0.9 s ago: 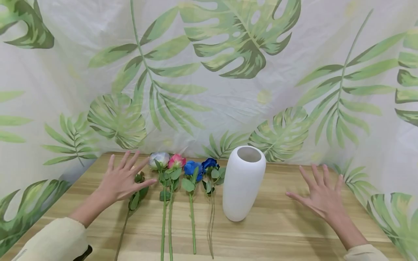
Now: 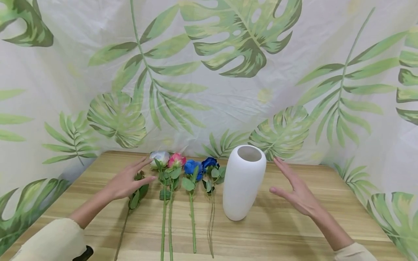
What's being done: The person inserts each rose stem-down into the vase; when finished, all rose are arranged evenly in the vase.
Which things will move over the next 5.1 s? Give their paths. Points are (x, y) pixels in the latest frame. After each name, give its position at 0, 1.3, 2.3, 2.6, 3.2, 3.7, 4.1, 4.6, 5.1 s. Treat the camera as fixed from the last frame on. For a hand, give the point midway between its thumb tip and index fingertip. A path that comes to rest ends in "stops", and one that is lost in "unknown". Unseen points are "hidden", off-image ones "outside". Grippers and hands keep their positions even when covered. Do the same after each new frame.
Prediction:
peach rose: (133, 202) (133, 202) (133, 202) (135, 201) (137, 189) (138, 180) (141, 174) (151, 167) (156, 159)
left hand: (147, 167) (128, 176) (128, 186) (129, 186) (133, 173) (135, 163) (139, 157) (149, 152) (150, 142)
right hand: (263, 172) (247, 167) stops

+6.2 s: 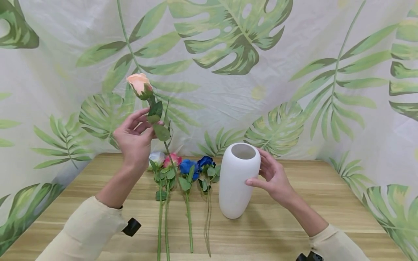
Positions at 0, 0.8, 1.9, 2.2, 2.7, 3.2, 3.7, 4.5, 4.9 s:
peach rose: (161, 132) (168, 120) (185, 93) (189, 88) (201, 91) (215, 98) (226, 108) (231, 118) (232, 122)
left hand: (149, 116) (157, 105) (166, 76) (168, 71) (182, 75) (198, 83) (210, 90) (224, 110) (225, 119)

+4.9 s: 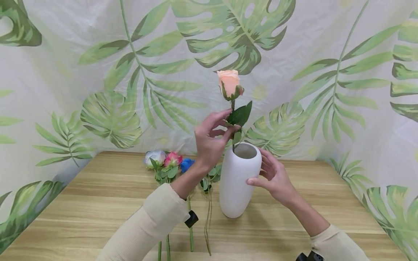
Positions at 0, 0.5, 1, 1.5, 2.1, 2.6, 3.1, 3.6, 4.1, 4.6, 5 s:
peach rose: (234, 122) (237, 126) (240, 130) (242, 133) (252, 135) stops
pale blue-white rose: (159, 178) (159, 178) (159, 178) (159, 178) (159, 178) (159, 178) (159, 178) (159, 178) (159, 178) (159, 178) (162, 199)
left hand: (227, 119) (228, 129) (228, 135) (229, 138) (223, 144) (196, 151) (165, 158) (152, 165) (146, 166) (151, 164) (153, 171)

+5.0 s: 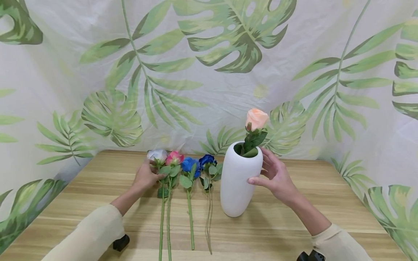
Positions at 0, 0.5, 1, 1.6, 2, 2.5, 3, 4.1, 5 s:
pale blue-white rose: (163, 197) (160, 194) (158, 193) (158, 195) (151, 185) (150, 175) (147, 163) (150, 159) (149, 148)
left hand: (153, 169) (152, 164) (154, 168) (152, 172) (149, 160) (147, 152) (145, 148) (145, 138) (134, 127)

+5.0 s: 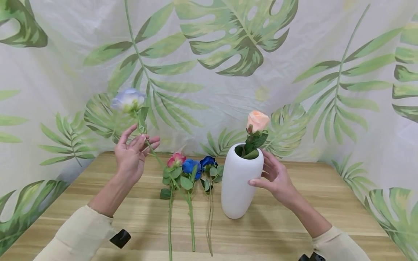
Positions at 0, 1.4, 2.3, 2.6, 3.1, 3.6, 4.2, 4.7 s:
pale blue-white rose: (152, 149) (155, 137) (164, 121) (164, 117) (167, 119) (169, 118) (176, 122) (177, 125)
left hand: (136, 128) (134, 120) (140, 105) (139, 102) (140, 104) (143, 103) (149, 109) (152, 112)

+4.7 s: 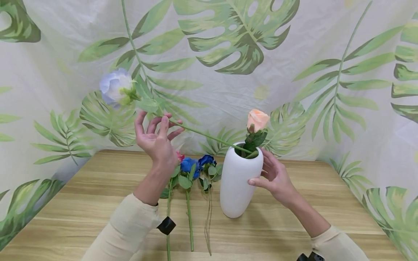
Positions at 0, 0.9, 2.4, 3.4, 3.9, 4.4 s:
pale blue-white rose: (176, 124) (181, 122) (182, 119) (190, 112) (207, 108) (216, 112)
left hand: (150, 111) (162, 111) (174, 116) (194, 121) (212, 128) (219, 130)

